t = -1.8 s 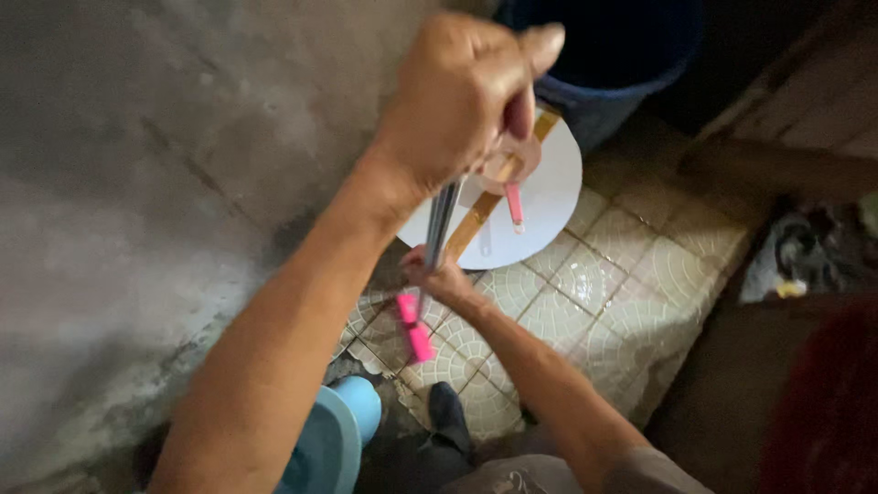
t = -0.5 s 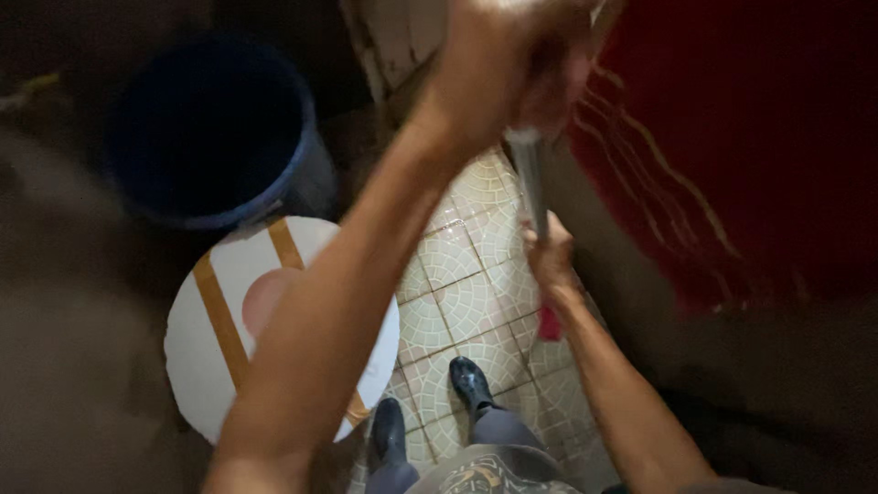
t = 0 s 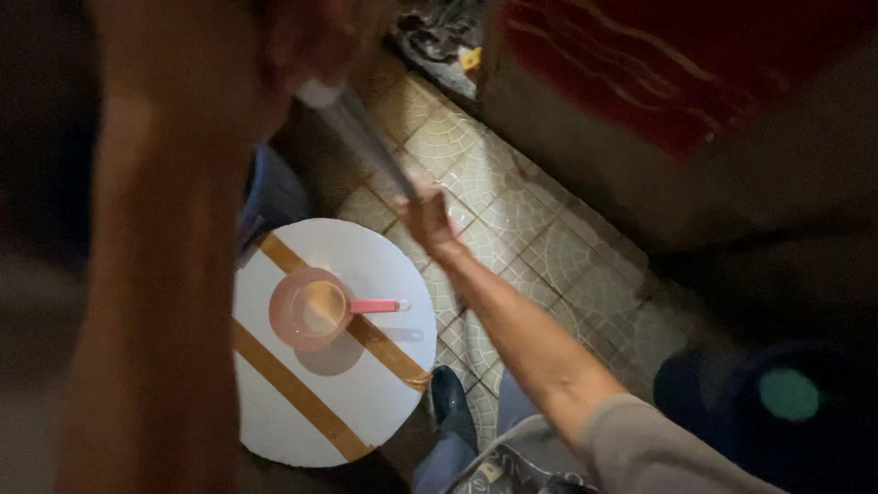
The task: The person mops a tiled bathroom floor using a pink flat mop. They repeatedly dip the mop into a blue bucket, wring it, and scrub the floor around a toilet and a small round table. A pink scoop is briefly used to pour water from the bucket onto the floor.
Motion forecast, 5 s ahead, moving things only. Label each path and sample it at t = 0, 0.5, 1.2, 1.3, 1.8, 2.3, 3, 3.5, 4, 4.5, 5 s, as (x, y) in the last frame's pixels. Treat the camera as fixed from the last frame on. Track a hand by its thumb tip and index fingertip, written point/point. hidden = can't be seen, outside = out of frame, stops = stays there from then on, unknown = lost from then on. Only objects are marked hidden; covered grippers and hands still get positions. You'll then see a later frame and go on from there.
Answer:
pink-headed mop with metal handle: (394, 176) (583, 233) (531, 241) (569, 253) (629, 273) (586, 287) (534, 271) (638, 365) (532, 251) (651, 273) (500, 218)
left hand: outside/(340, 46) (628, 79)/(588, 156) (711, 62)/(660, 155) (777, 76)/(696, 166) (783, 119)/(757, 180) (873, 146)/(772, 216) (781, 151)/(693, 215) (802, 274)/(714, 317) (787, 102)/(705, 185) (767, 154)/(705, 217) (715, 4)/(679, 76)
right hand: (405, 197)/(403, 184) (574, 239)/(569, 223) (490, 242)/(485, 235) (529, 252)/(520, 246) (585, 280)/(583, 270) (535, 283)/(542, 255) (489, 258)/(484, 250) (602, 343)/(602, 347) (486, 242)/(479, 232) (613, 277)/(624, 259) (453, 227)/(445, 220)

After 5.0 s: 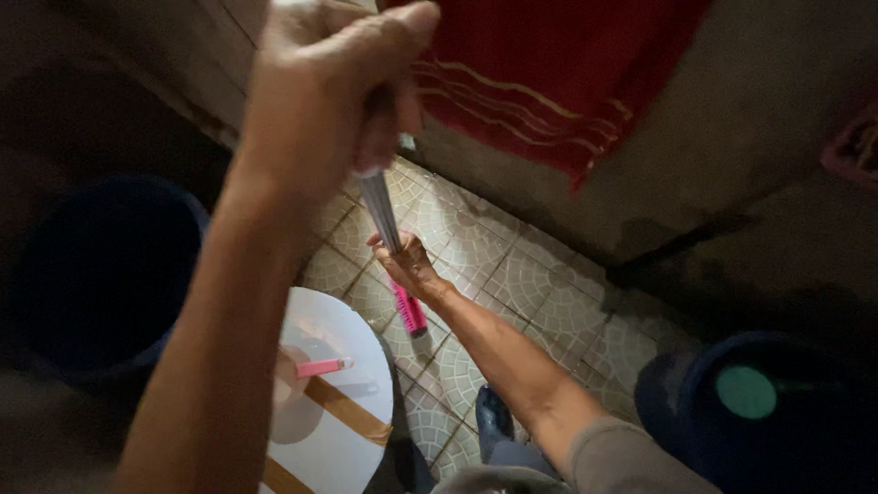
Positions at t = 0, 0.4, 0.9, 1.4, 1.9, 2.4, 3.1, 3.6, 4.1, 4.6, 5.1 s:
pink-headed mop with metal handle: (390, 235) (463, 214) (357, 218) (544, 250) (418, 260) (526, 316) (426, 295) (465, 252) (544, 223) (512, 204) (474, 213)
left hand: (410, 17)/(402, 85) (383, 50)/(391, 141) (276, 13)/(297, 83) (516, 102)/(491, 172) (444, 86)/(422, 161) (550, 188)/(517, 255) (428, 148)/(432, 219) (424, 81)/(420, 154) (623, 17)/(596, 96) (530, 3)/(518, 66) outside/(467, 41)
right hand: (381, 250)/(372, 244) (474, 228)/(466, 215) (365, 229)/(356, 227) (545, 261)/(553, 241) (414, 262)/(403, 243) (518, 313)/(515, 305) (429, 298)/(422, 286) (474, 263)/(468, 257) (519, 243)/(510, 234) (497, 231)/(494, 222) (463, 236)/(455, 232)

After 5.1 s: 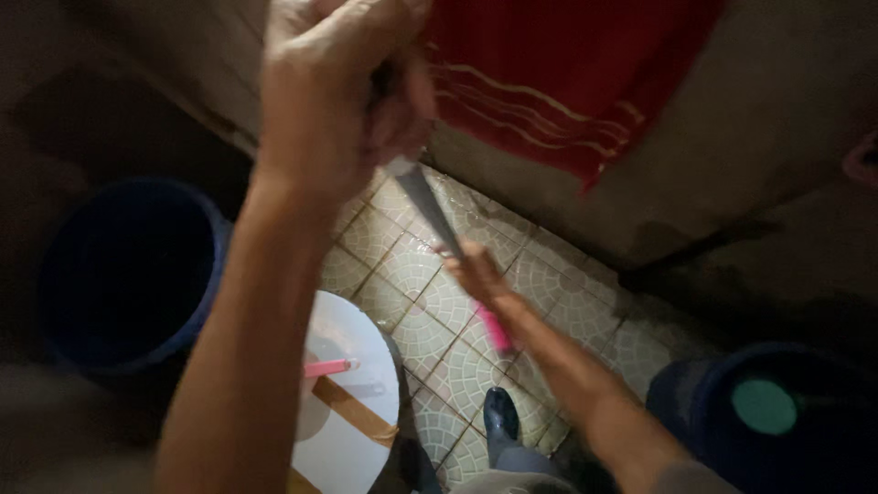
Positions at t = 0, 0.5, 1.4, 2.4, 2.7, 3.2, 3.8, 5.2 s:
pink-headed mop with metal handle: (447, 239) (340, 224) (246, 181) (103, 284) (69, 285) (116, 313) (144, 202) (248, 417)
left hand: (396, 4)/(410, 72) outside/(181, 88) outside/(12, 33) outside outside outside outside outside
right hand: (447, 255)/(441, 250) (371, 239)/(361, 236) (303, 210)/(288, 204) (197, 290)/(180, 296) (149, 279)/(136, 280) (215, 334)/(203, 335) (227, 214)/(220, 218) (295, 380)/(294, 387)

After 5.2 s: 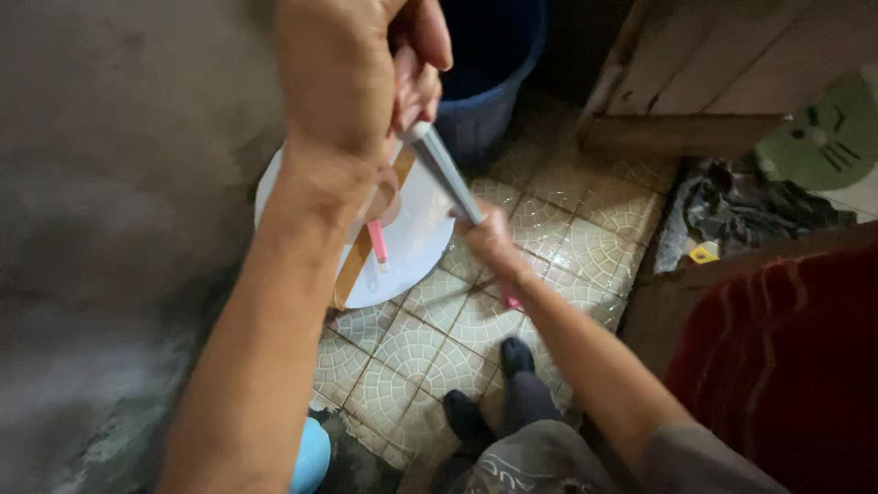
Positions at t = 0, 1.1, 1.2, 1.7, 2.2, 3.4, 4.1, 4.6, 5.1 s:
pink-headed mop with metal handle: (465, 203) (360, 320) (368, 323) (454, 292) outside outside outside outside outside
left hand: outside/(428, 66) (294, 161)/(317, 248) (296, 175)/(327, 269) (290, 276)/(328, 326) outside outside outside outside outside
right hand: (456, 213)/(449, 214) (368, 318)/(359, 316) (369, 319)/(363, 317) (479, 271)/(475, 266) (236, 448)/(227, 448) (92, 480)/(94, 475) outside (120, 425)/(123, 422) (163, 484)/(149, 480)

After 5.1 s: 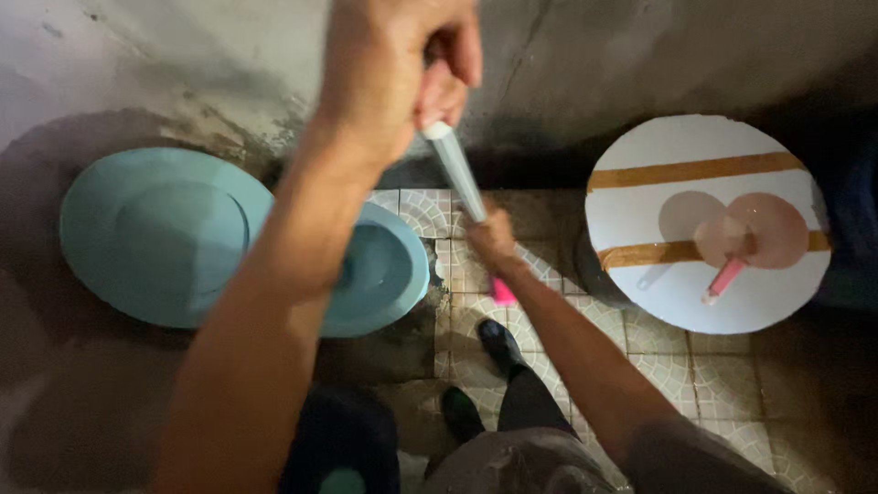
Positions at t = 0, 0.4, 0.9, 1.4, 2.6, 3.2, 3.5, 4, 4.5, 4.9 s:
pink-headed mop with metal handle: (472, 203) (500, 226) (531, 241) (490, 243) (551, 263) (485, 227) (509, 223) (449, 182) (521, 107) (442, 62)
left hand: (468, 2)/(464, 69) (492, 24)/(479, 102) (570, 63)/(557, 128) (590, 60)/(590, 124) (709, 72)/(671, 153) (595, 23)/(583, 103) (519, 52)/(495, 137) outside/(462, 38) outside outside
right hand: (465, 218)/(462, 206) (489, 238)/(487, 232) (513, 253)/(510, 243) (457, 252)/(452, 247) (514, 269)/(510, 263) (457, 235)/(453, 230) (498, 236)/(499, 231) (435, 205)/(429, 200) (501, 138)/(505, 144) (413, 112)/(406, 106)

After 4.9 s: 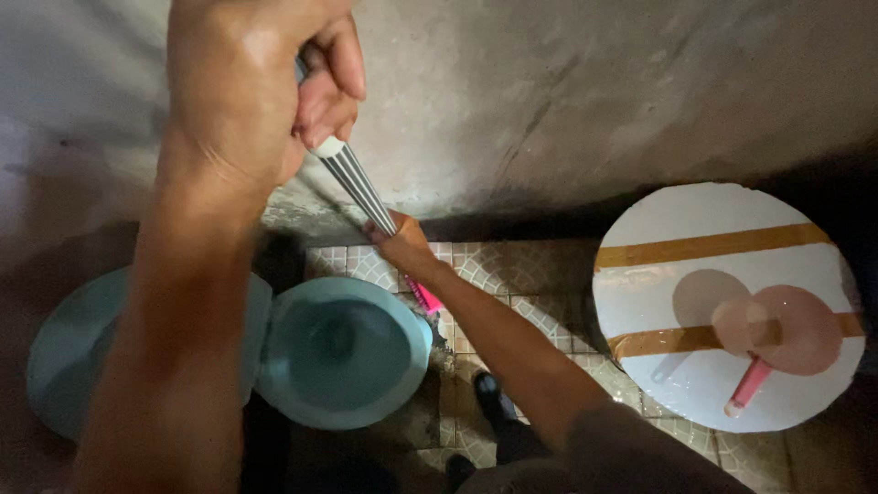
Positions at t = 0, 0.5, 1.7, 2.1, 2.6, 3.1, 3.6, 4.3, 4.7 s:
pink-headed mop with metal handle: (379, 217) (504, 219) (439, 360) (665, 450) outside outside outside outside outside
left hand: (330, 8)/(336, 79) (487, 49)/(474, 139) (534, 285)/(494, 346) (858, 440)/(746, 466) unknown
right hand: (371, 232)/(365, 224) (500, 223)/(496, 219) (429, 326)/(427, 320) (628, 407)/(625, 399) (721, 458)/(719, 445) outside outside outside outside

